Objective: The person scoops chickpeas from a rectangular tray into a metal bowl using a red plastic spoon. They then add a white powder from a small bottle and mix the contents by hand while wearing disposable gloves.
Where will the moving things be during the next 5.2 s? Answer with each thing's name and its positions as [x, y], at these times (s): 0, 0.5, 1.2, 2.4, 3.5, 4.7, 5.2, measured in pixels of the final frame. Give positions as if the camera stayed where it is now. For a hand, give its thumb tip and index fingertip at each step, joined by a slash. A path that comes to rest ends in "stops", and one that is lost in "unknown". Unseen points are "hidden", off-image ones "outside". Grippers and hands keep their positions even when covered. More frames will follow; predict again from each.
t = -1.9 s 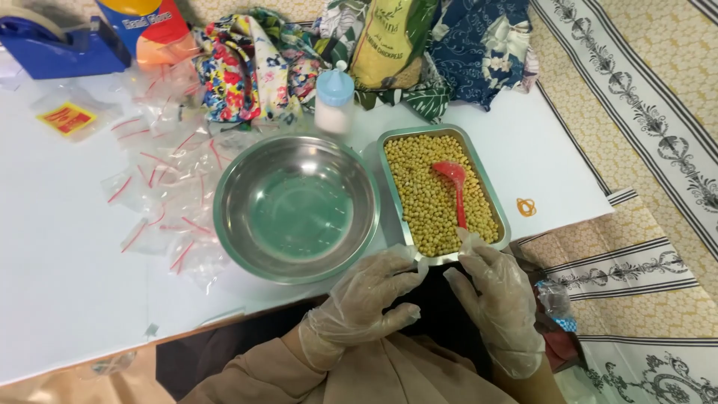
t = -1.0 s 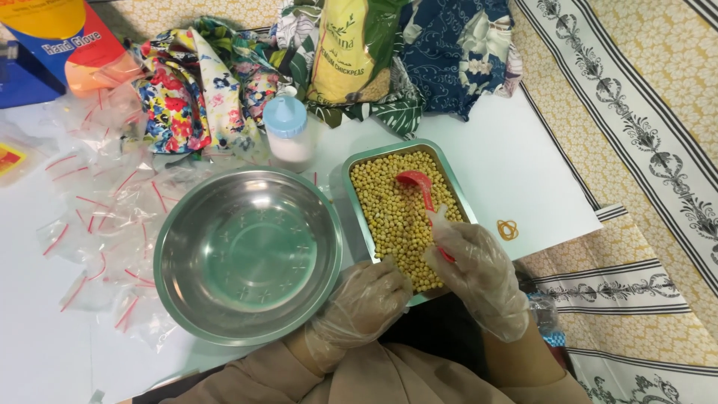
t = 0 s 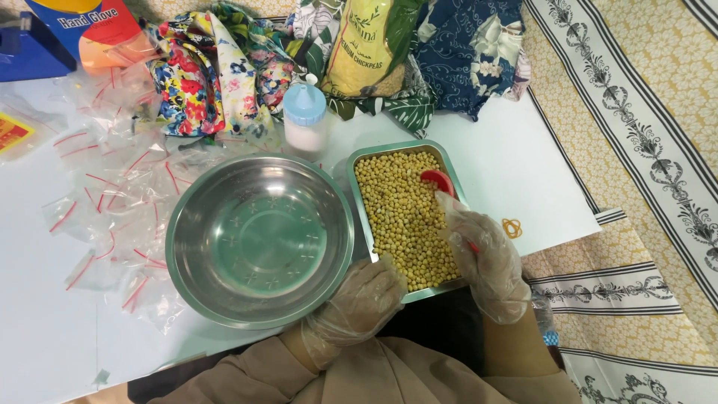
red plastic spoon: [450, 198] [460, 223] [453, 249] [505, 237] [489, 246] [510, 256] [507, 249]
round metal bowl: [260, 241] [270, 251] [273, 276] [331, 242] stops
left hand: [403, 285]/[403, 282] [362, 342]/[363, 308] [312, 317]/[336, 312] [449, 203]/[435, 171] [377, 250]/[377, 208] [457, 249]/[452, 207] [453, 235]/[445, 209]
right hand: [458, 236]/[455, 219] [486, 241]/[475, 246] [460, 235]/[494, 240] [544, 235]/[537, 242] [462, 311]/[462, 304] [531, 249]/[512, 257] [541, 244]/[527, 251]

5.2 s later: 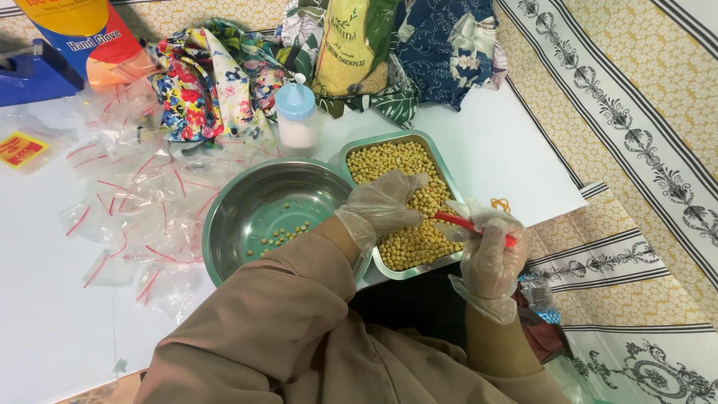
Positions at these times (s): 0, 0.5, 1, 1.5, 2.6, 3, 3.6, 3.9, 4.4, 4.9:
red plastic spoon: [454, 219] [445, 211] [334, 207] [410, 189] [446, 204] [456, 204] [454, 201] [430, 195] [336, 193] [447, 177]
left hand: [421, 220]/[414, 197] [400, 211]/[389, 193] [316, 225]/[317, 191] [362, 218]/[363, 189] [410, 208]/[420, 167] [420, 204]/[428, 165] [421, 198]/[418, 172] [385, 197]/[386, 167] [326, 211]/[315, 173] [386, 234]/[379, 192]
right hand: [499, 219]/[488, 227] [497, 209]/[482, 215] [341, 249]/[346, 241] [429, 249]/[409, 237] [476, 203]/[467, 215] [499, 201]/[490, 211] [493, 198]/[487, 205] [471, 188]/[465, 200] [348, 239]/[347, 224] [460, 241]/[464, 228]

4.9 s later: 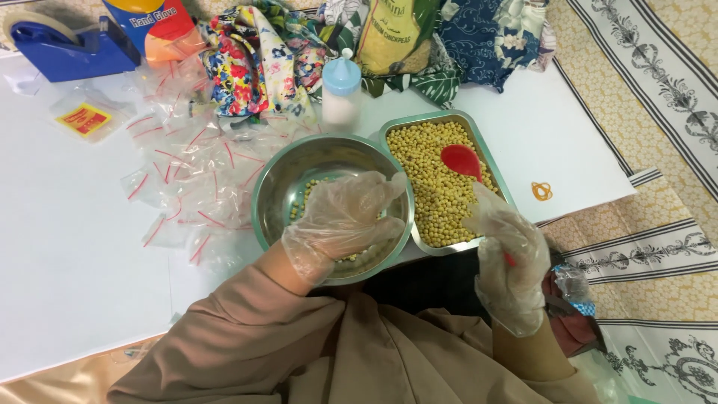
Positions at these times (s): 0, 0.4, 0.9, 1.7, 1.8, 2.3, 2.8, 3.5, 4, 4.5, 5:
red plastic spoon: [472, 173] [506, 198] [492, 198] [495, 206] [494, 206] [492, 205] [430, 199] [423, 168] [478, 173] [472, 184] [483, 210]
left hand: [404, 230]/[398, 186] [430, 231]/[436, 195] [448, 219]/[441, 195] [455, 204]/[452, 184] [453, 204]/[454, 183] [449, 202]/[458, 173] [387, 200]/[390, 173] [355, 207]/[349, 192] [416, 223]/[419, 200] [426, 212]/[442, 183] [440, 201]/[441, 181]
right hand: [483, 241]/[488, 227] [482, 241]/[489, 227] [495, 228]/[494, 229] [547, 210]/[535, 221] [545, 210]/[536, 218] [545, 208]/[531, 216] [472, 201]/[468, 210] [436, 233]/[424, 215] [473, 220]/[476, 207] [481, 215]/[483, 218] [520, 212]/[510, 225]

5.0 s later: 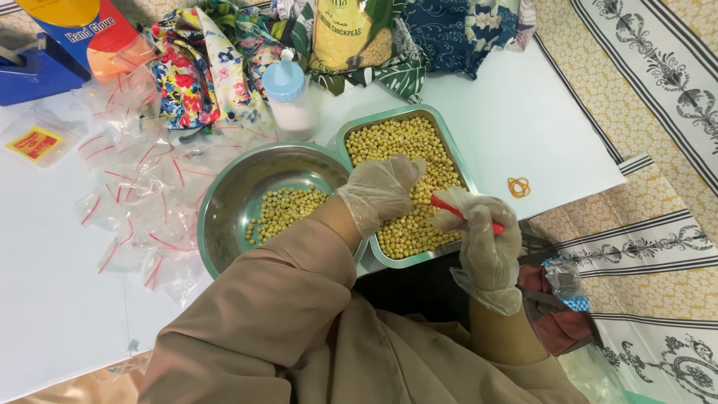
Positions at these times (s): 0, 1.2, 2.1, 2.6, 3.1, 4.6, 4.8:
red plastic spoon: [447, 206] [445, 200] [352, 182] [444, 177] [437, 196] stops
round metal bowl: [282, 219] [282, 219] [282, 219] [304, 230] [311, 235] [263, 252] [265, 240]
left hand: [409, 196]/[411, 175] [412, 187]/[421, 153] [311, 228]/[305, 214] [311, 294]/[308, 273] [296, 292]/[293, 278] [292, 311]/[291, 296] [299, 292]/[289, 257]
right hand: [481, 207]/[473, 220] [491, 200]/[482, 206] [367, 248]/[364, 227] [427, 243]/[433, 200] [395, 274]/[394, 226] [343, 278]/[326, 257] [345, 258]/[323, 224]

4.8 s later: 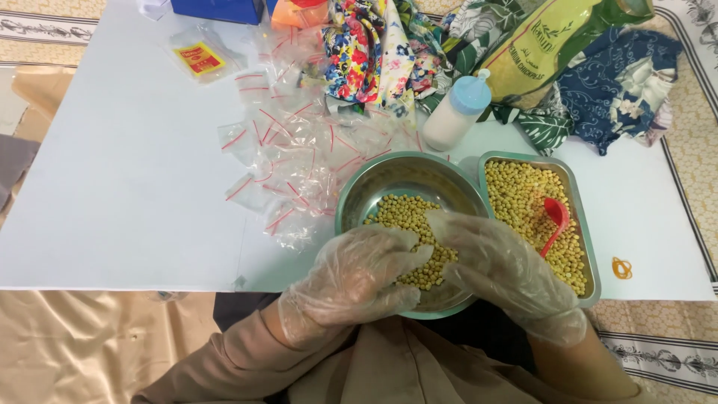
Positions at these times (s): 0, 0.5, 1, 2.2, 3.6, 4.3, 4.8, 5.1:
small white powder bottle with blue cap: [458, 112] [468, 103] [473, 115] [464, 149] [513, 181] [521, 146] [493, 195] [451, 146]
left hand: [422, 285]/[425, 249] [470, 138]/[458, 85] [474, 121]/[468, 95] [480, 216]/[467, 139] [450, 235]/[456, 168] [473, 194]/[473, 123] [434, 228]/[441, 161] [424, 208]/[421, 146]
right hand: [449, 268]/[446, 229] [455, 129]/[489, 79] [446, 147]/[466, 105] [489, 162]/[492, 130] [447, 227]/[490, 153] [456, 171]/[499, 112] [467, 215]/[482, 158] [407, 193]/[448, 129]

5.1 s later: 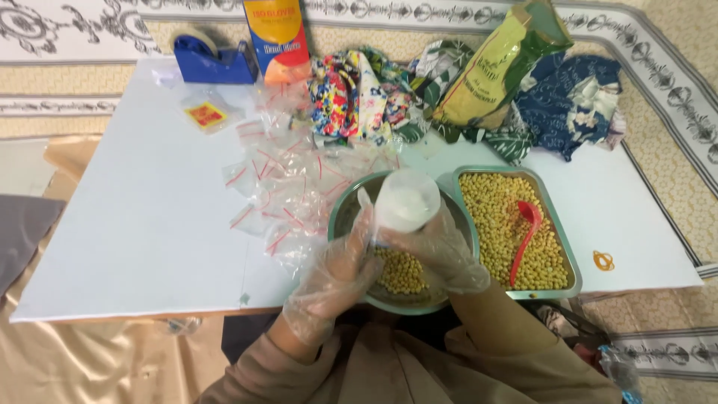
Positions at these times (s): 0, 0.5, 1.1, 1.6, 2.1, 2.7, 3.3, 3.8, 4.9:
small white powder bottle with blue cap: [405, 205] [462, 223] [407, 206] [472, 225] [415, 226] [476, 201] [415, 235] [464, 237] [472, 233]
left hand: [387, 263]/[378, 207] [426, 276]/[422, 213] [402, 245]/[397, 185] [452, 275]/[447, 222] [409, 265]/[398, 198] [455, 248]/[449, 192] [403, 259]/[394, 205] [430, 287]/[423, 224] [448, 280]/[434, 232]
right hand: [369, 252]/[403, 189] [422, 253]/[462, 201] [377, 243]/[404, 183] [491, 218]/[457, 211] [373, 258]/[412, 189] [409, 216]/[451, 168] [376, 240]/[421, 180] [423, 273]/[458, 215] [419, 244]/[460, 189]

